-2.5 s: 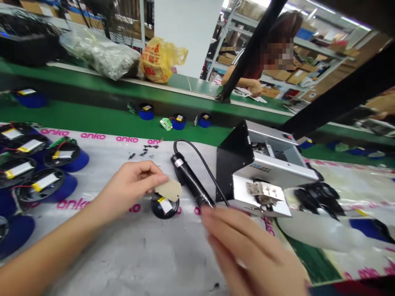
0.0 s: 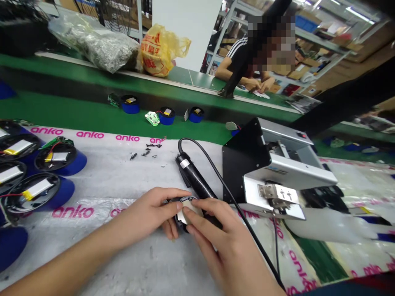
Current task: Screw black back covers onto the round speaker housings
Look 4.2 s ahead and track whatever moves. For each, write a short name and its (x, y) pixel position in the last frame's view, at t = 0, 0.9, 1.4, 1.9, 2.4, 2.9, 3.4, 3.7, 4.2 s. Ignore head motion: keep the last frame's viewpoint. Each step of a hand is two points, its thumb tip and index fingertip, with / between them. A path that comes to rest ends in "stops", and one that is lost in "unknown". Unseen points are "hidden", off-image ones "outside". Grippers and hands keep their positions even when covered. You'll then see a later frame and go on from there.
round blue speaker housing: (185, 214) hidden hidden (194, 212) (191, 219) (189, 218) (180, 217) stops
black back cover: hidden hidden hidden hidden (275, 258) (218, 228) (193, 223) stops

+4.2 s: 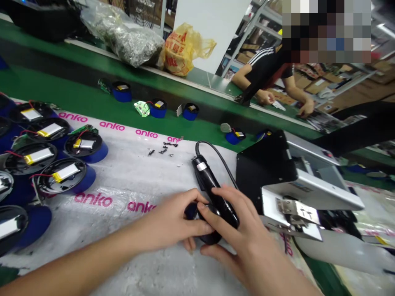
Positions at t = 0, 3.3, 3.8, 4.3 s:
round blue speaker housing: (199, 220) (208, 236) (210, 238) (210, 233)
black back cover: (209, 226) (221, 241) (223, 242) (222, 238)
left hand: (216, 230)/(212, 211) (219, 264)/(229, 222) (222, 271)/(233, 232) (229, 272)/(232, 226)

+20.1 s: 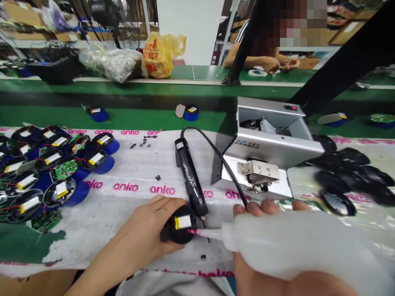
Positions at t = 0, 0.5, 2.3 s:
white plastic glue bottle: (302, 245) (290, 252) (282, 118)
left hand: (178, 235)/(188, 206) (176, 240)/(187, 207) (158, 232)/(181, 209)
right hand: (359, 290)/(296, 204) (309, 295)/(286, 216) (205, 209)/(195, 191)

